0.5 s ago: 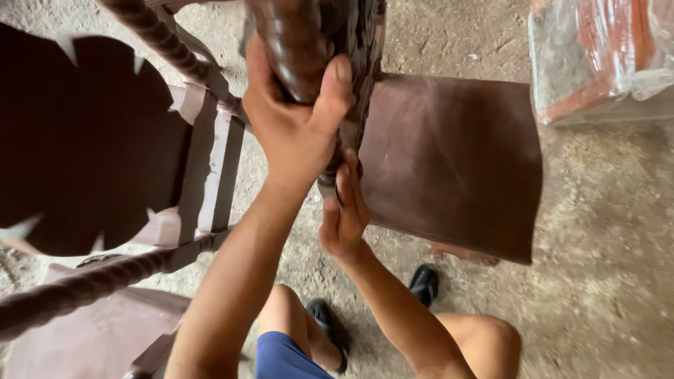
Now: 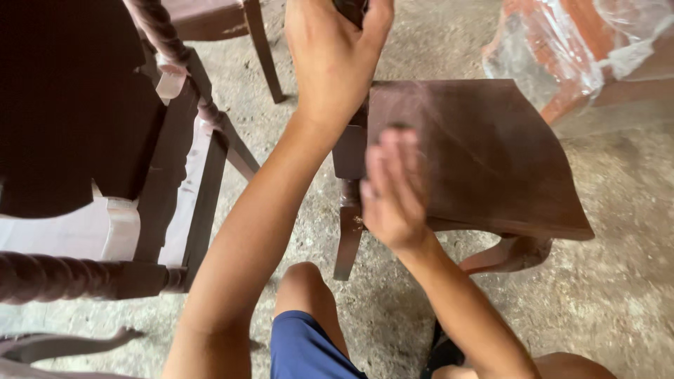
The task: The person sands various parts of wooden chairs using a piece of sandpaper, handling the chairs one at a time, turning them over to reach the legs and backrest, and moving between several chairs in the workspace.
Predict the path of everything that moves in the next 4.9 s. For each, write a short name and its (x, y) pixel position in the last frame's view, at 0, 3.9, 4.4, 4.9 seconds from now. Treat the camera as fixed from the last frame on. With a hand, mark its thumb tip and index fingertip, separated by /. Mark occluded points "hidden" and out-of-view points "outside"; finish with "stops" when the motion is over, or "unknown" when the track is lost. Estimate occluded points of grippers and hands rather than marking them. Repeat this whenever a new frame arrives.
dark brown carved wooden chair: (463, 158) hidden hidden (455, 131)
gray sanding pad: (398, 135) hidden hidden (396, 174)
right hand: (378, 179)/(382, 147) (362, 230)/(349, 237) (385, 192)/(380, 181) (389, 181)/(382, 177)

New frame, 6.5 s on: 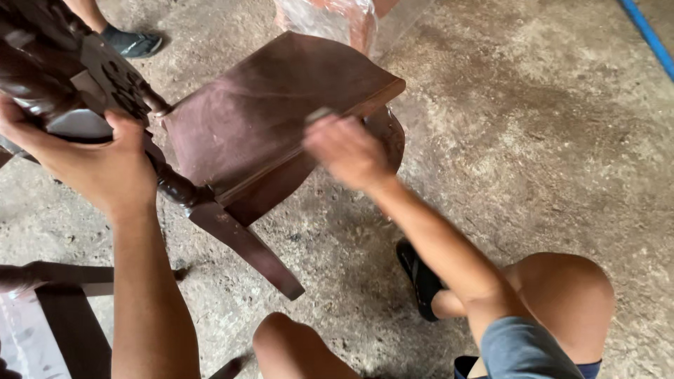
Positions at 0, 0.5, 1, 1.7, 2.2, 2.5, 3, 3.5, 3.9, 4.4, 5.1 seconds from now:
dark brown carved wooden chair: (269, 111) (268, 112) (277, 113) (294, 120) (277, 114) (281, 115) (282, 118) (273, 125) (250, 137) (243, 154) (266, 129)
gray sanding pad: (320, 118) (391, 87) (383, 117) (393, 135) (387, 140) (392, 123) (395, 144) (400, 171) (386, 183) (371, 196) (416, 173)
left hand: (121, 139)/(16, 102) (119, 137)/(17, 103) (116, 140)/(21, 117) (267, 164)/(210, 135) (327, 145)/(307, 113) (329, 146)/(304, 115) (326, 144)/(300, 115) (323, 144)/(296, 115) (321, 140)/(289, 114) (322, 139)/(297, 136) (322, 143)/(294, 118)
right hand: (327, 134)/(318, 133) (354, 116)/(343, 109) (374, 133)/(379, 111) (388, 149)/(402, 123) (370, 160)/(377, 141) (373, 157)/(381, 137) (378, 168)/(391, 154) (395, 182)/(396, 172) (362, 192)/(349, 181) (390, 222)/(372, 203) (411, 180)/(409, 169)

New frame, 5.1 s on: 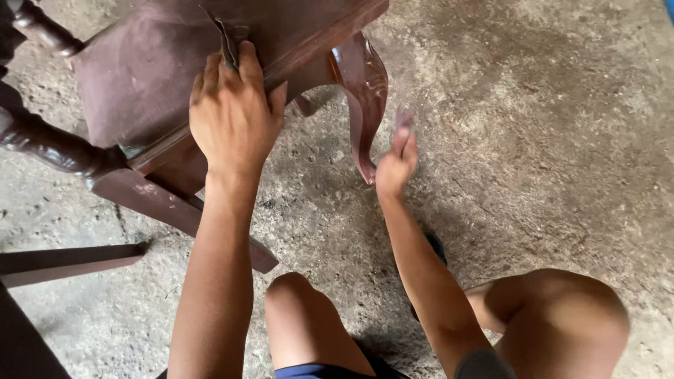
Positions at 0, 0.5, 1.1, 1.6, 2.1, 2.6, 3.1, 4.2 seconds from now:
dark brown carved wooden chair: (200, 58) (212, 27) (254, 89) (271, 122) (225, 36) outside hidden hidden
folded brown sandpaper: (227, 44) (231, 51) (288, 129) (313, 170) (233, 93) hidden hidden hidden
gray sanding pad: (403, 121) outside hidden hidden hidden hidden hidden hidden
left hand: (282, 80)/(239, 42) (283, 97)/(249, 50) (313, 170)/(291, 121) (337, 193)/(312, 158) (257, 93)/(255, 95) unknown
right hand: (397, 130)/(395, 117) (343, 33)/(341, 6) (525, 145)/(508, 129) (606, 83)/(574, 91) outside outside unknown

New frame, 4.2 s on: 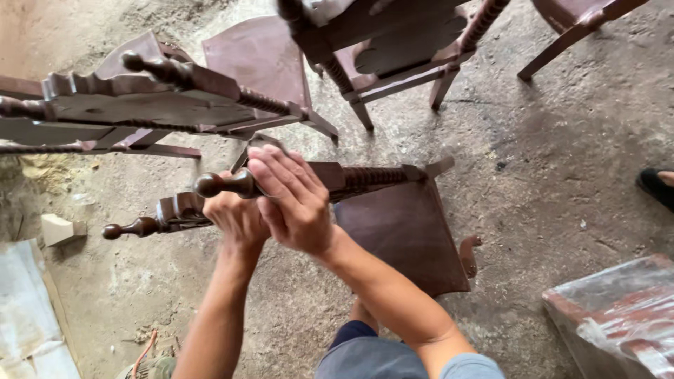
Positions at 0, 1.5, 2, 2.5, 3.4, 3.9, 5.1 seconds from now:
dark brown carved wooden chair: (395, 234) (315, 247) (295, 288) (344, 315) (314, 337) (321, 289) (311, 323)
folded brown sandpaper: (256, 147) hidden hidden hidden (326, 258) (341, 298) (320, 322)
gray sanding pad: hidden hidden (321, 175) (399, 207) (409, 304) (396, 358) hidden
left hand: (269, 189)/(253, 183) (237, 180)/(234, 167) unknown
right hand: (283, 193)/(273, 168) (261, 195)/(257, 148) (303, 183)/(311, 145) (375, 201)/(387, 175) (374, 294)/(412, 272) (363, 324)/(401, 317) outside

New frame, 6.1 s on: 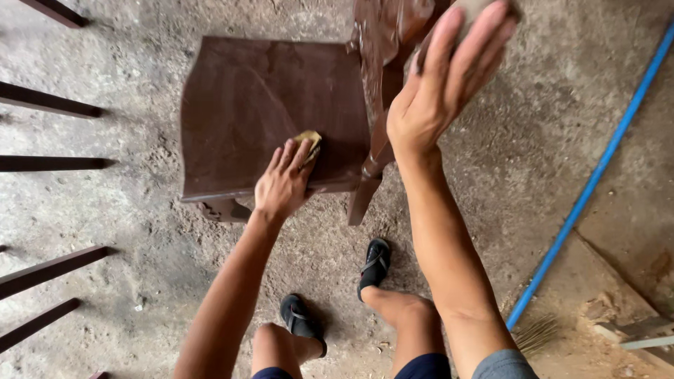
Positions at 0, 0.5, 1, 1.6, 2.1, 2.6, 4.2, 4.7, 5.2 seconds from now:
dark brown carved wooden chair: (276, 116) (271, 134) (264, 187) (247, 198) (243, 187) (247, 186) hidden hidden (273, 182)
folded brown sandpaper: (309, 145) (303, 139) (211, 188) (197, 190) (202, 180) (199, 176) hidden hidden hidden
gray sanding pad: (476, 23) (357, 170) (259, 197) (233, 192) (273, 193) (311, 202) hidden hidden (236, 202)
left hand: (322, 189)/(316, 147) (326, 173)/(308, 136) (228, 204)/(228, 189) (202, 198)/(212, 193) (181, 185)/(216, 174) (202, 186)/(210, 181) unknown
right hand: (432, 48)/(466, 10) (354, 185)/(354, 174) (264, 203)/(259, 203) (247, 202)/(231, 200) (254, 196)/(243, 198) (296, 209)/(295, 198) (255, 237)/(248, 231) (271, 227)/(269, 220) (231, 218)/(233, 201)

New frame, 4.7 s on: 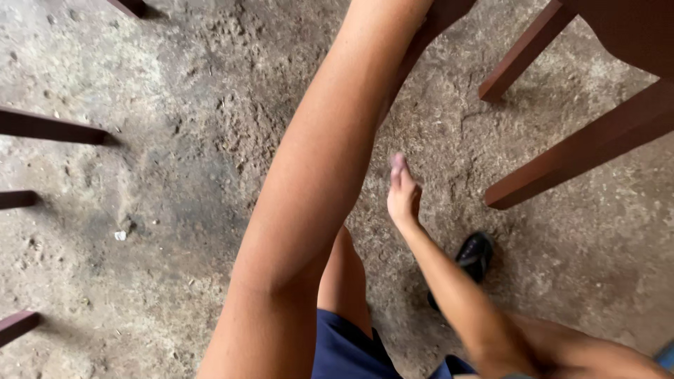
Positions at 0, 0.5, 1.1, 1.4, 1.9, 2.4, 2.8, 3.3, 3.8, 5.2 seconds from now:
gray sanding pad: hidden (429, 66) outside (595, 28) outside outside (517, 13) (530, 47) outside (507, 209)
right hand: (390, 168)/(385, 158) (414, 90)/(410, 69) (492, 59)/(525, 2) (533, 50)/(551, 11) (593, 78)/(673, 56) (637, 90)/outside (494, 44)/(506, 13) (509, 70)/(512, 62) (450, 18)/outside (503, 202)/(528, 202)

